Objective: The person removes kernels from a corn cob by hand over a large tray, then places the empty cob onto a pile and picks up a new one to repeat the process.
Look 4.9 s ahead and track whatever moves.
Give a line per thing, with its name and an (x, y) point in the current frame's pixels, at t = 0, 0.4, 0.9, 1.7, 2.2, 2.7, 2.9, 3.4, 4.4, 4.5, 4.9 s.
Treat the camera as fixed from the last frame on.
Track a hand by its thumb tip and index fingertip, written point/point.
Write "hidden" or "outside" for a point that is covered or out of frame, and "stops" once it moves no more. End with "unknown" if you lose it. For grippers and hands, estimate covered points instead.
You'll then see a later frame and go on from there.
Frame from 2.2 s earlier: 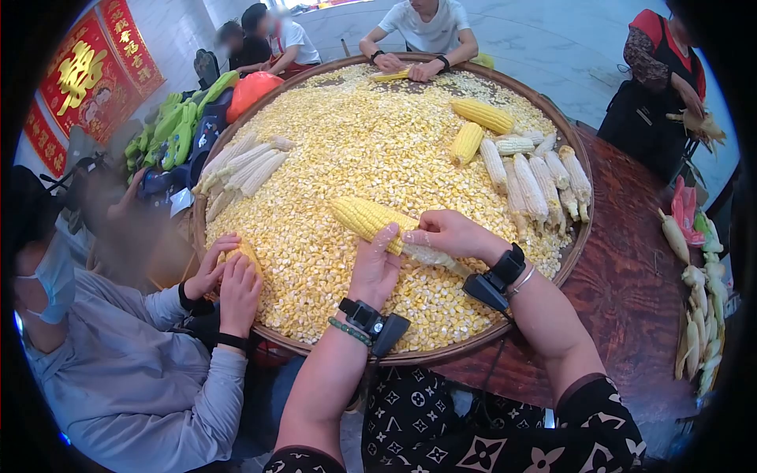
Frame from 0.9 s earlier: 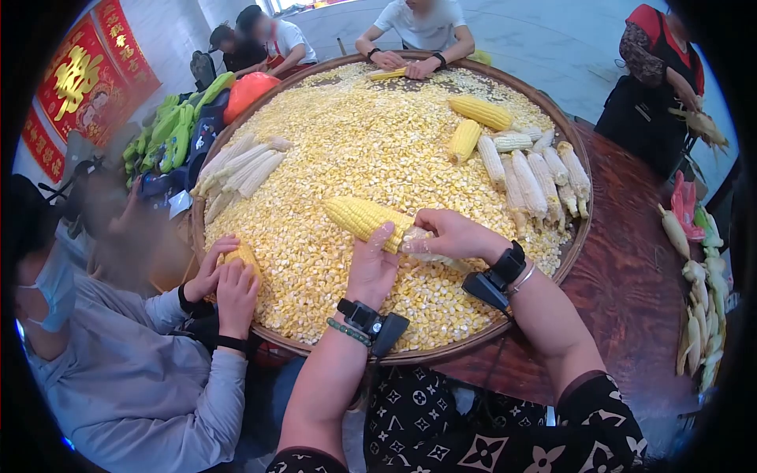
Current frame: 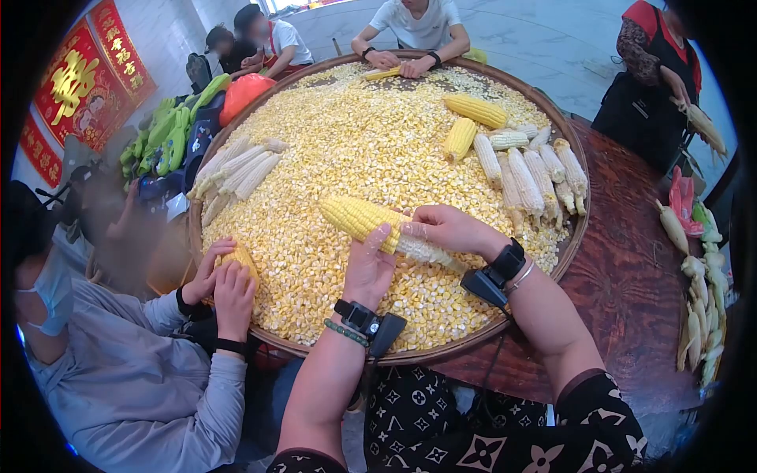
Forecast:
left hand: (386, 227)/(386, 210) (383, 225)/(384, 210) (375, 225)/(372, 218) (380, 226)/(377, 216) (385, 227)/(385, 211) stops
right hand: (404, 230)/(418, 239) (408, 242)/(415, 238) (432, 227)/(431, 217) (432, 189)/(434, 188) (412, 207)/(409, 223) (406, 219)/(408, 235) (407, 222)/(405, 233) (409, 227)/(399, 226) (407, 233)/(400, 231) (408, 242)/(403, 237) (402, 222)/(403, 228)

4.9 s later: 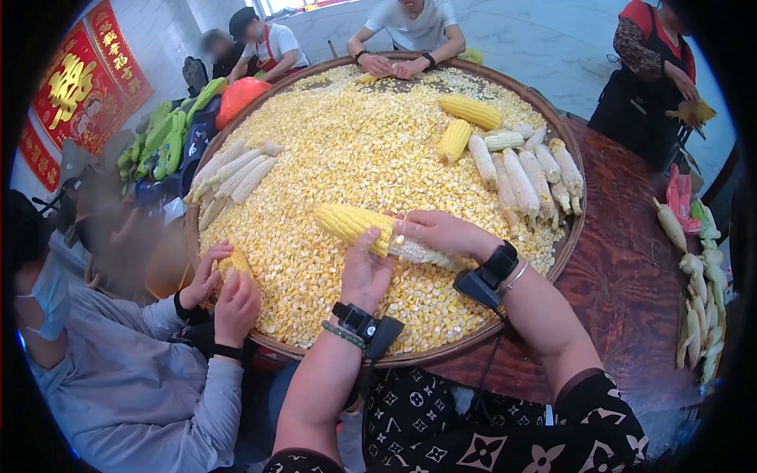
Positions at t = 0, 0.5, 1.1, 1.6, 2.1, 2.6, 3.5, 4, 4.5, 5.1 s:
left hand: (373, 227)/(379, 213) (370, 228)/(371, 217) (371, 227)/(369, 216) (371, 227)/(369, 218) (369, 227)/(370, 220) (360, 226)/(368, 216) (354, 225)/(363, 214) (342, 225)/(346, 215) (358, 226)/(356, 209) (370, 225)/(371, 216)
right hand: (396, 224)/(397, 231) (392, 255)/(402, 233) (399, 253)/(406, 227) (403, 253)/(412, 236) (406, 242)/(406, 232) (424, 229)/(438, 210) (426, 180)/(420, 188) (438, 189)/(436, 179) (403, 242)/(412, 237) (400, 219)/(414, 224)

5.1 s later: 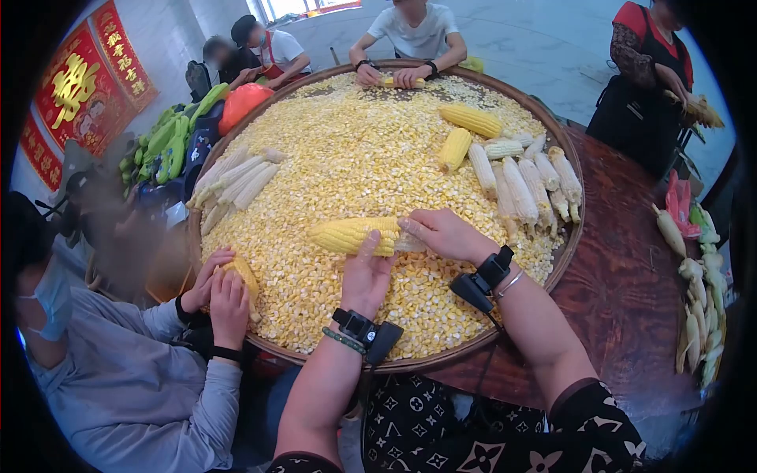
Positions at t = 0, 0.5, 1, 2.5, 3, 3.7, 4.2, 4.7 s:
left hand: (371, 233)/(372, 225) (376, 236)/(375, 226) (377, 235)/(377, 225) (383, 238)/(383, 220) (383, 238)/(383, 221) (381, 238)/(382, 221) (391, 241)/(387, 222) (391, 241)/(385, 221)
right hand: (401, 227)/(414, 233) (402, 238)/(412, 241) (403, 258)/(409, 238) (402, 240)/(408, 240) (402, 235)/(409, 244) (406, 237)/(409, 246) (410, 234)/(404, 235) (411, 231)/(406, 237)

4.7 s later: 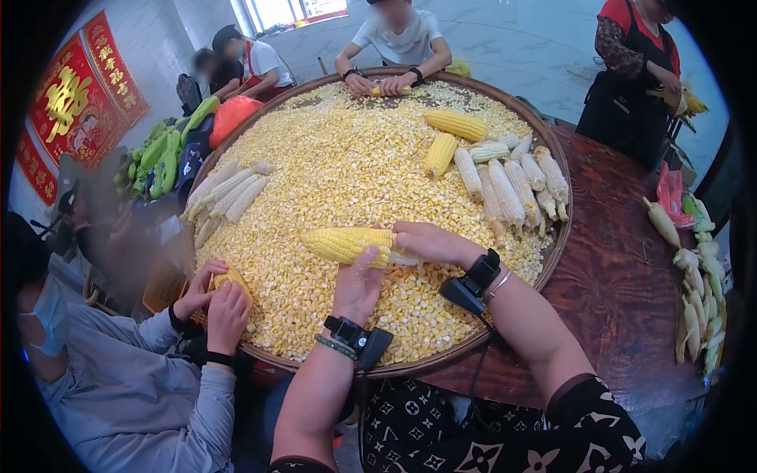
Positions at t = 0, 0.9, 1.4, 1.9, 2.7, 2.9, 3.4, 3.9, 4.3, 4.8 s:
left hand: (376, 249)/(371, 229) (378, 250)/(371, 228) (374, 250)/(369, 226) (371, 251)/(364, 226) (361, 242)/(365, 233) stops
right hand: (396, 238)/(392, 244) (397, 236)/(395, 245) (399, 240)/(391, 244) (398, 263)/(392, 248) (388, 241)/(400, 240) (390, 238)/(401, 243) (395, 251)/(395, 242) (390, 245)/(398, 245) (392, 244)/(397, 245) (396, 250)/(396, 247)

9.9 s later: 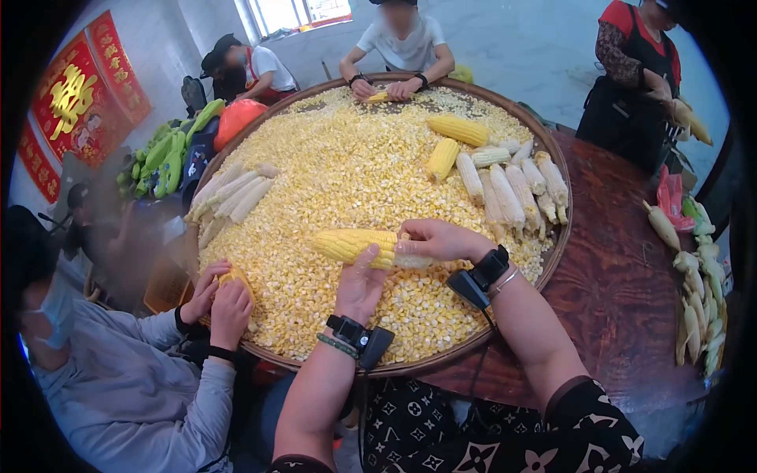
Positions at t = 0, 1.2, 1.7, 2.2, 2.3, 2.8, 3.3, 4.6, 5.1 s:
left hand: (373, 247)/(371, 233) (372, 250)/(377, 241) stops
right hand: (396, 249)/(402, 250) (408, 265)/(409, 259) (406, 270)/(409, 259) (407, 270)/(408, 258) (406, 270)/(407, 256) (409, 253)/(412, 257) stops

